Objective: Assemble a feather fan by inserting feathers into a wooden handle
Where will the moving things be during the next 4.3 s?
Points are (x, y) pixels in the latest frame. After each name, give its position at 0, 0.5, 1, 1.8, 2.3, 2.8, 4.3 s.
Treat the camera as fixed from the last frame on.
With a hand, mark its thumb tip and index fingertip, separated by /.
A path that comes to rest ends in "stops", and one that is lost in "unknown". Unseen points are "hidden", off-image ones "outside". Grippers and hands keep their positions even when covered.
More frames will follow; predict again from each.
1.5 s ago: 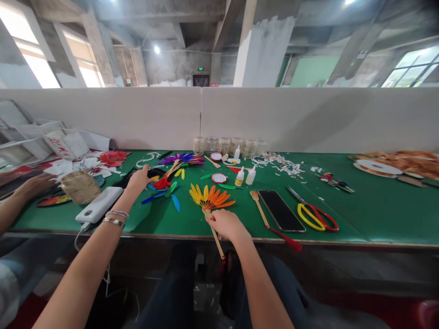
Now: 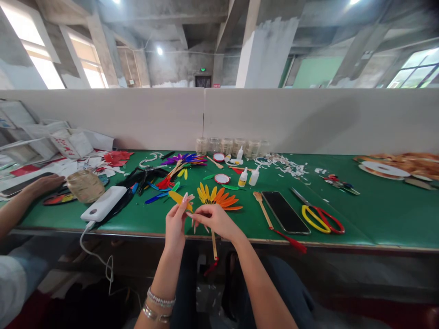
yellow and orange feather fan with wooden handle: (213, 202) (213, 202) (213, 202) (213, 202) (213, 202) (214, 205) (200, 185)
yellow feather: (179, 199) (179, 198) (176, 199) (156, 202) (156, 205) (185, 200) (164, 187)
left hand: (187, 199)/(188, 196) (186, 197)/(187, 194) (183, 195)/(185, 192) (164, 199)/(163, 194) (165, 203)/(165, 199) (191, 202)/(193, 204) (176, 187)/(178, 191)
right hand: (192, 214)/(194, 224) (196, 205)/(204, 219) (200, 199)/(203, 212) (210, 212)/(220, 228) (207, 217)/(224, 233) (219, 226)/(217, 228) (209, 212)/(208, 209)

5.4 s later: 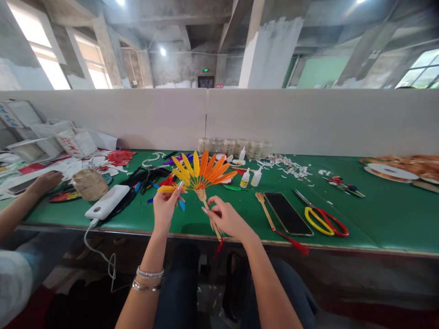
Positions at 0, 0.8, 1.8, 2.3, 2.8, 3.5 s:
yellow feather: (168, 189) (167, 187) (167, 188) (165, 189) (166, 188) (203, 167)
left hand: (182, 186)/(181, 186) (181, 184)/(181, 188) (190, 189)/(188, 195) (190, 190)/(189, 190) (190, 189)/(188, 195) (206, 204)/(208, 197)
right hand: (206, 210)/(208, 210) (205, 211)/(208, 211) (204, 214)/(207, 214) (204, 213)/(206, 213) (204, 212)/(205, 211) (208, 207)/(204, 201)

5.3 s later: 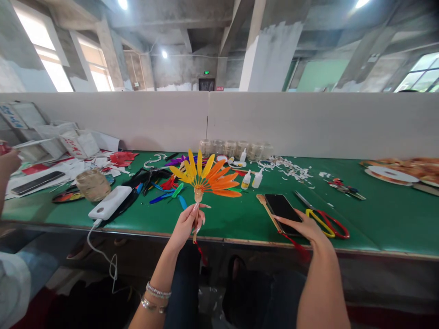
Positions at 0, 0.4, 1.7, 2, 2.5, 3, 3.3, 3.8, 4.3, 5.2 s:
yellow and orange feather fan with wooden handle: (200, 186) (200, 190) (212, 183) (211, 182) (211, 180) (209, 179) (208, 180) (205, 180) stops
yellow feather: (179, 174) hidden (193, 173) (190, 172) (189, 170) (186, 172) (186, 174) (181, 177) (178, 176) (178, 179)
left hand: (200, 206)/(206, 206) (201, 212)/(201, 211) (208, 201)/(210, 208) (208, 203)/(210, 208) (201, 200)/(207, 204) (207, 207)/(212, 205) (207, 207)/(209, 209) (203, 207)/(205, 207) (204, 202)/(204, 205) (199, 206)/(204, 205)

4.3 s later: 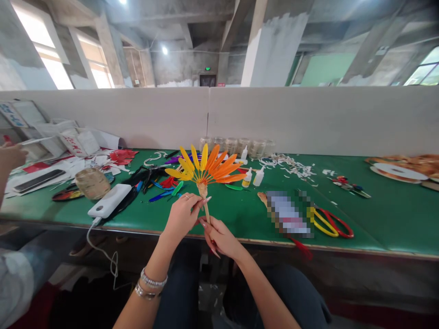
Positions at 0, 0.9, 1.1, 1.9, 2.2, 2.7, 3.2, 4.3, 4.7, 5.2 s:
yellow and orange feather fan with wooden handle: (203, 179) (201, 179) (200, 179) (200, 180) (200, 178) (201, 178) (202, 178) (219, 173) (213, 174) (213, 175)
yellow feather: (176, 174) (176, 177) (175, 178) (176, 180) (174, 179) (173, 179) (176, 178) (198, 166) (194, 171) (193, 171)
left hand: (202, 201)/(203, 204) (197, 204)/(203, 203) (194, 208)/(204, 203) (192, 210)/(203, 206) (194, 209)/(203, 206) (199, 208)/(205, 206) (199, 207)/(209, 204) (173, 175)/(169, 175) (175, 173)/(174, 176) (167, 171)/(169, 173)
right hand: (201, 221)/(197, 225) (206, 218)/(196, 221) (206, 218)/(198, 223) (204, 219)/(196, 224) (205, 219)/(198, 223) (206, 220)/(200, 224) (208, 219)/(202, 223) (216, 206)/(209, 212) (212, 207)/(206, 215) (213, 208)/(206, 214)

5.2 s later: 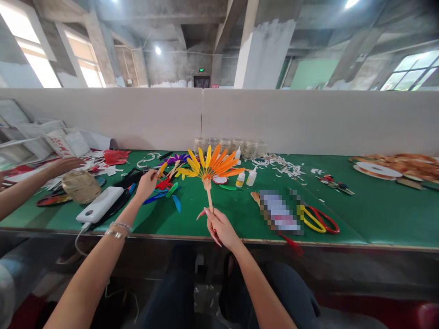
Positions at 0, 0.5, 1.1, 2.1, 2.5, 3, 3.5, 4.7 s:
yellow and orange feather fan with wooden handle: (207, 175) (216, 173) (208, 174) (201, 178) (196, 180) (194, 181) (194, 181) (191, 184)
yellow feather: (187, 172) (197, 162) (191, 168) (176, 169) (167, 174) (163, 176) (163, 175) (158, 178)
yellow feather: (162, 169) (180, 219) (185, 214) (151, 198) (161, 188) (158, 183) (158, 183) (154, 183)
left hand: (161, 172)/(163, 174) (172, 220)/(170, 228) (180, 221)/(182, 226) (166, 194)/(168, 193) (178, 187)/(179, 191) (175, 184)/(177, 187) (175, 185)/(177, 187) (183, 185)/(179, 195)
right hand: (207, 209)/(201, 215) (209, 204)/(203, 211) (204, 207)/(203, 218) (199, 214)/(198, 229) (198, 217)/(200, 232) (197, 219)/(199, 232) (197, 219)/(199, 233) (195, 224)/(201, 237)

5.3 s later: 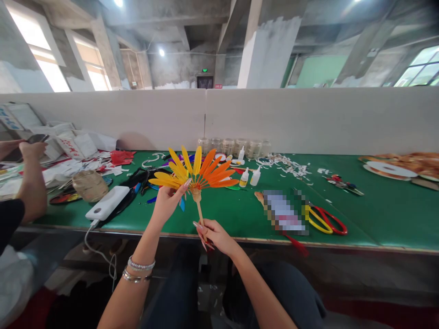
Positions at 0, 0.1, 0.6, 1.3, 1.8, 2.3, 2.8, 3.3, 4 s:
yellow and orange feather fan with wooden handle: (196, 185) (194, 184) (189, 186) (202, 180) (208, 176) stops
yellow feather: (162, 183) (159, 184) (156, 192) (170, 177) (182, 171) (183, 170) stops
small yellow feather: hidden hidden hidden hidden hidden hidden (150, 171) (179, 219) (181, 176)
left hand: (189, 185)/(185, 194) (187, 184)/(185, 190) (163, 161)/(165, 167) (142, 157)/(149, 166) (159, 180)/(152, 177) (157, 174)/(156, 176) (149, 164)/(142, 163) (177, 224)/(178, 209) (181, 183)/(181, 182)
right hand: (197, 224)/(203, 237) (197, 223)/(203, 236) (196, 224)/(204, 237) (203, 216)/(206, 230) (205, 209)/(207, 224) stops

